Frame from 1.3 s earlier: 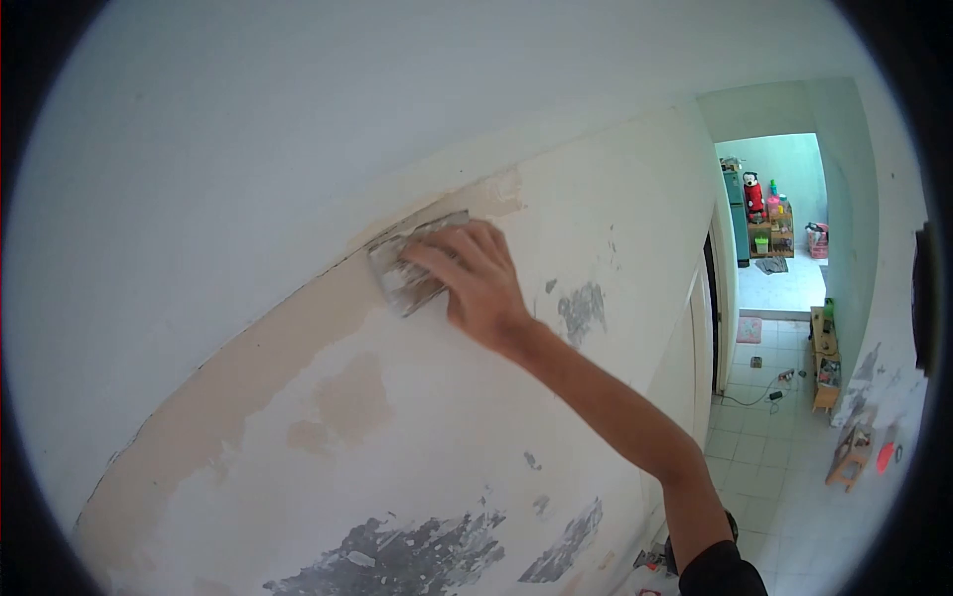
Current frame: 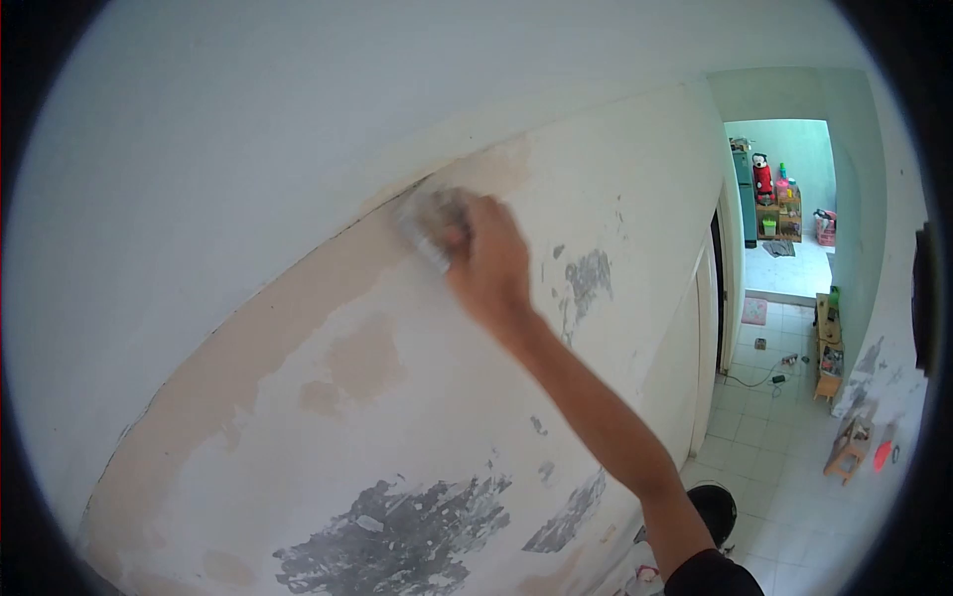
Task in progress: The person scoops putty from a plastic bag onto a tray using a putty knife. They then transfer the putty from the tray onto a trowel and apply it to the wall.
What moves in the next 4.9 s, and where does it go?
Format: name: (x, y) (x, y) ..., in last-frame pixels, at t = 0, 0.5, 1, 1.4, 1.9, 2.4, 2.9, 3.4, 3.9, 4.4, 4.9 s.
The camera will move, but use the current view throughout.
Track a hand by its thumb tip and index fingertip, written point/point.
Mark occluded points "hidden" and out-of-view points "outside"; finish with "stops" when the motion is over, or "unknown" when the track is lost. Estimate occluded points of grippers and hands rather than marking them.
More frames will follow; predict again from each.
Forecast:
rectangular metal trowel: hidden hidden (577, 496) (581, 503) (574, 530) (582, 539) (567, 551) (602, 537) (561, 576) (602, 541) (589, 563)
putty knife: hidden hidden outside (516, 595) (503, 583) (492, 573) (526, 593) outside (506, 587) outside outside

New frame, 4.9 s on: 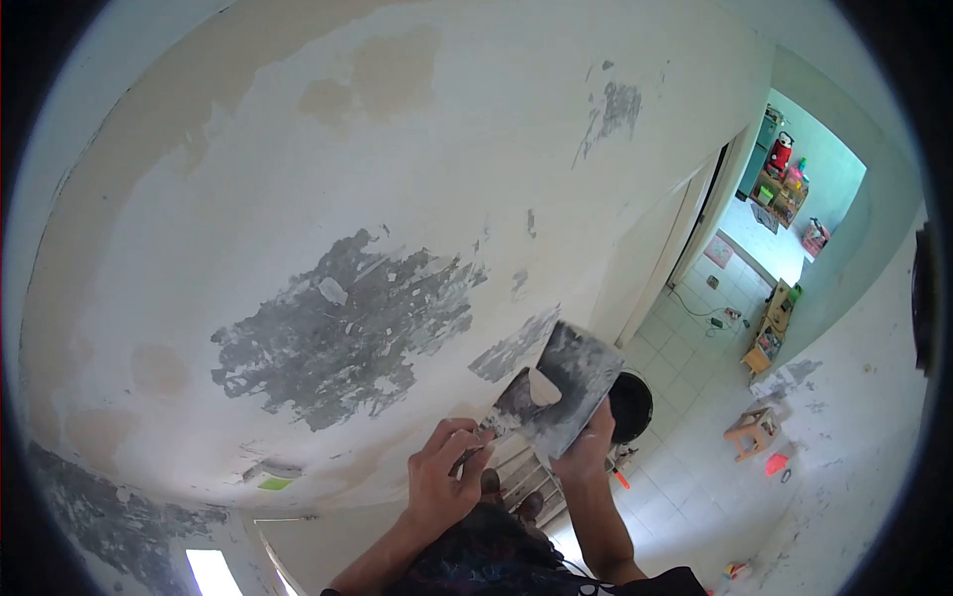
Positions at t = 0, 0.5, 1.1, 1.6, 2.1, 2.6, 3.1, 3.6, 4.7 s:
rectangular metal trowel: (570, 387) (560, 412) (603, 387) (596, 397) (597, 397) (599, 419) (592, 420) (599, 410) (576, 436)
putty knife: (499, 420) (502, 444) (457, 455) (501, 475) (513, 470) (516, 449) (500, 445) (506, 488) (492, 469)
left hand: (485, 449)/(482, 442) (470, 457)/(461, 431) (442, 470)/(436, 450) (487, 490)/(465, 483) (501, 495)/(478, 479) (500, 478)/(477, 464) (480, 469)/(453, 450) (488, 508)/(468, 494) (467, 463)/(472, 453)
right hand: (594, 386)/(570, 360) (596, 402)/(556, 394) (614, 377)/(573, 361) (599, 379)/(558, 358) (601, 382)/(572, 353) (605, 402)/(577, 374) (610, 411)/(570, 385) (618, 402)/(578, 372) (596, 404)/(554, 394)

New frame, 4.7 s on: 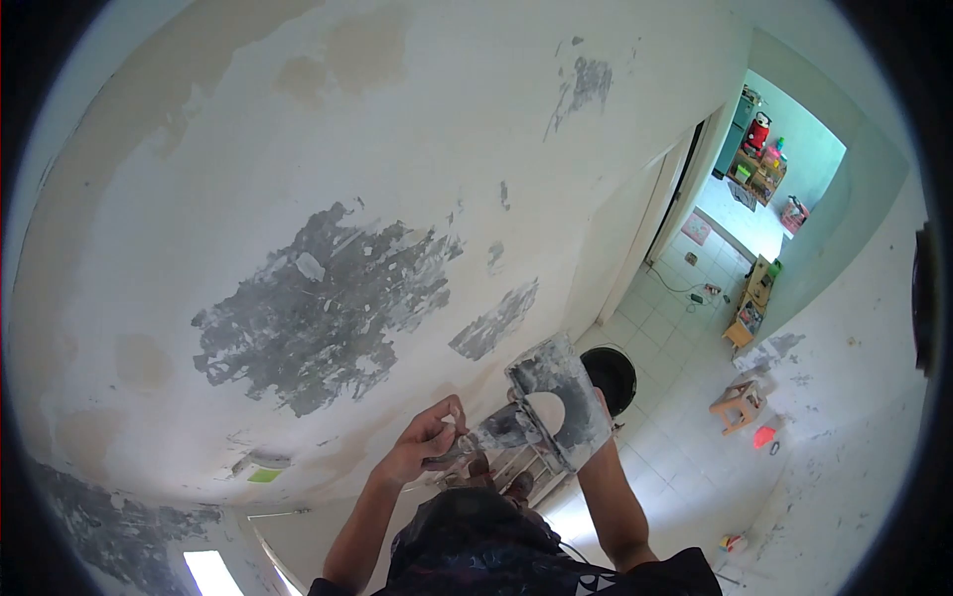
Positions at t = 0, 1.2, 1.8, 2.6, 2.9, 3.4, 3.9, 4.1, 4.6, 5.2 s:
rectangular metal trowel: (560, 402) (578, 389) (577, 373) (588, 415) (577, 382) (534, 394) (546, 411) (561, 392) (478, 386) (485, 195)
putty knife: (478, 440) (469, 440) (490, 490) (483, 433) (473, 450) (446, 460) (442, 442) (393, 458) (336, 461) (354, 508)
left hand: (452, 433)/(457, 424) (461, 464)/(439, 450) (476, 515)/(452, 506) (485, 469)/(453, 456) (452, 474)/(417, 456) (410, 452)/(421, 447) (411, 433)/(445, 426) (373, 453)/(409, 454) (340, 462)/(364, 483) (345, 524)/(370, 507)
right hand: (578, 370)/(536, 361) (603, 377)/(561, 356) (564, 382)/(570, 356) (559, 431)/(583, 394) (563, 403)/(575, 360) (556, 382)/(508, 356) (537, 404)/(514, 377) (578, 374)/(531, 351) (508, 385)/(448, 356) (506, 226)/(477, 187)

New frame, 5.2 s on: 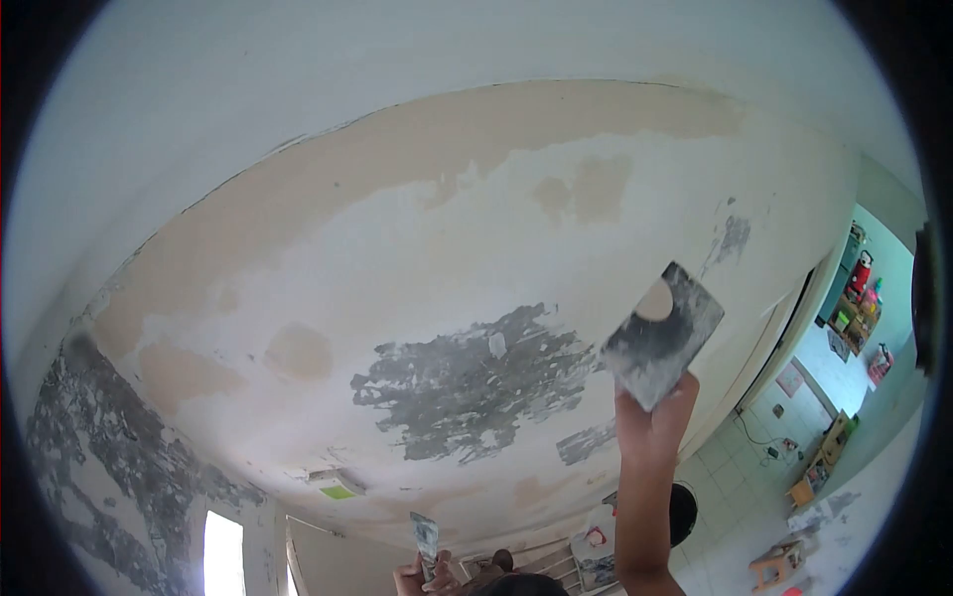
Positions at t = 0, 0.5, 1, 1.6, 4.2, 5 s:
rectangular metal trowel: (663, 334) (538, 282) (175, 337) (139, 345) hidden (105, 342)
putty knife: (427, 550) (421, 537) (360, 540) (340, 543) hidden (388, 539)
left hand: (412, 560)/(441, 554) (402, 544)/(432, 540) (340, 540)/(358, 552) (326, 545)/(343, 560) unknown
right hand: (670, 360)/(658, 327) (544, 319)/(545, 278) (183, 347)/(161, 318) (152, 351)/(126, 350) unknown

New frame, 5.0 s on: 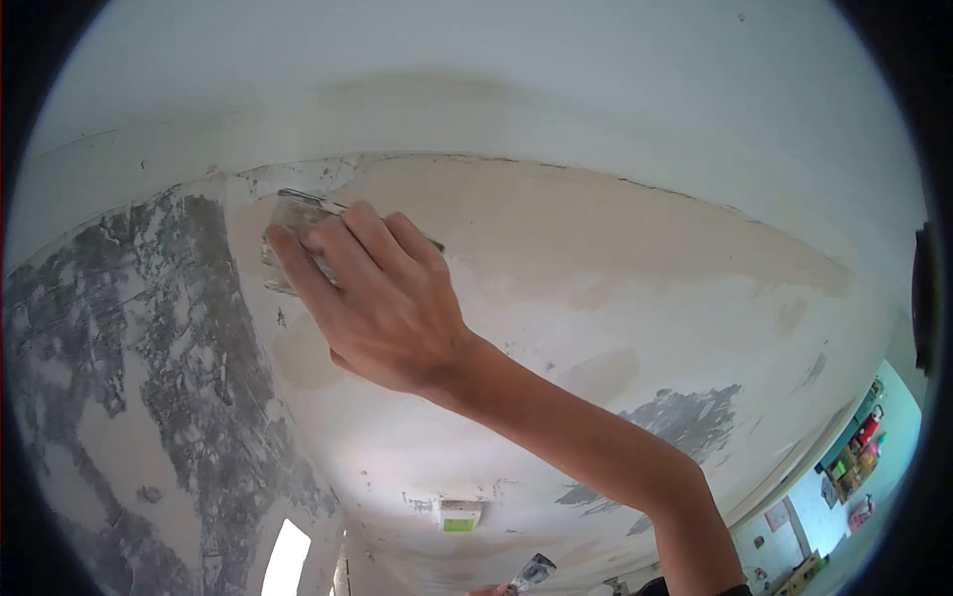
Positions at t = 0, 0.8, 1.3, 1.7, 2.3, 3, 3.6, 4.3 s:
rectangular metal trowel: (340, 241) (423, 205) (657, 255) (395, 208) (564, 227) (618, 249) (599, 228) (595, 230)
putty knife: (524, 580) (527, 591) (531, 595) outside outside outside (528, 588) outside
left hand: (504, 586)/outside (515, 589)/outside outside (521, 594)/outside (519, 595)/outside (509, 595)/outside (513, 586)/(514, 595) (526, 593)/outside
right hand: (336, 266)/(290, 237) (412, 234)/(400, 172) (658, 255)/(689, 209) (383, 256)/(368, 189) (527, 246)/(553, 185) (592, 250)/(622, 205) (591, 250)/(613, 204) (588, 254)/(609, 211)

